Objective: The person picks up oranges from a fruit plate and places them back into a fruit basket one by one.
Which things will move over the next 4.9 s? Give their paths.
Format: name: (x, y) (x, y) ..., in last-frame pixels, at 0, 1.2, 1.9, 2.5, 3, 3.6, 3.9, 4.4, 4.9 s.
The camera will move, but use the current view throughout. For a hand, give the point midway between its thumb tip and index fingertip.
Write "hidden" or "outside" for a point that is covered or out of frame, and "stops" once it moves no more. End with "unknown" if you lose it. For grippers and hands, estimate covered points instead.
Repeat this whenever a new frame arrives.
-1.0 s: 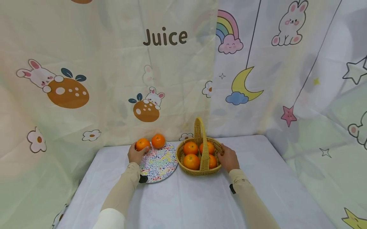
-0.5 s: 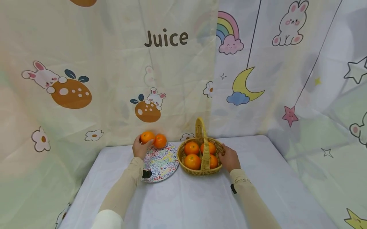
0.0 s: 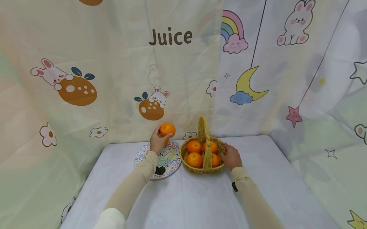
orange: (167, 130) (197, 141) (201, 143) (202, 146) stops
left hand: (167, 129) (198, 139) (202, 141) (201, 142) (193, 139) (177, 133) (172, 134) (165, 134) (163, 138)

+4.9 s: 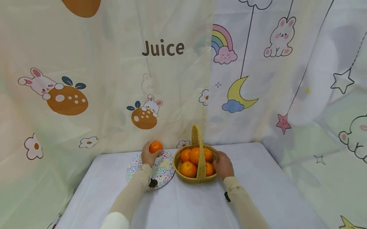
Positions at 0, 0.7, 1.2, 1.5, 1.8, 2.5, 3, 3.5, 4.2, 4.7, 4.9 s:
orange: (156, 148) (155, 150) (155, 150) (154, 150) (154, 149) (168, 146) (172, 149) (178, 153) (180, 156) stops
left hand: (156, 146) (154, 150) (155, 150) (154, 151) (153, 150) (167, 146) (171, 148) (178, 152) (179, 156) stops

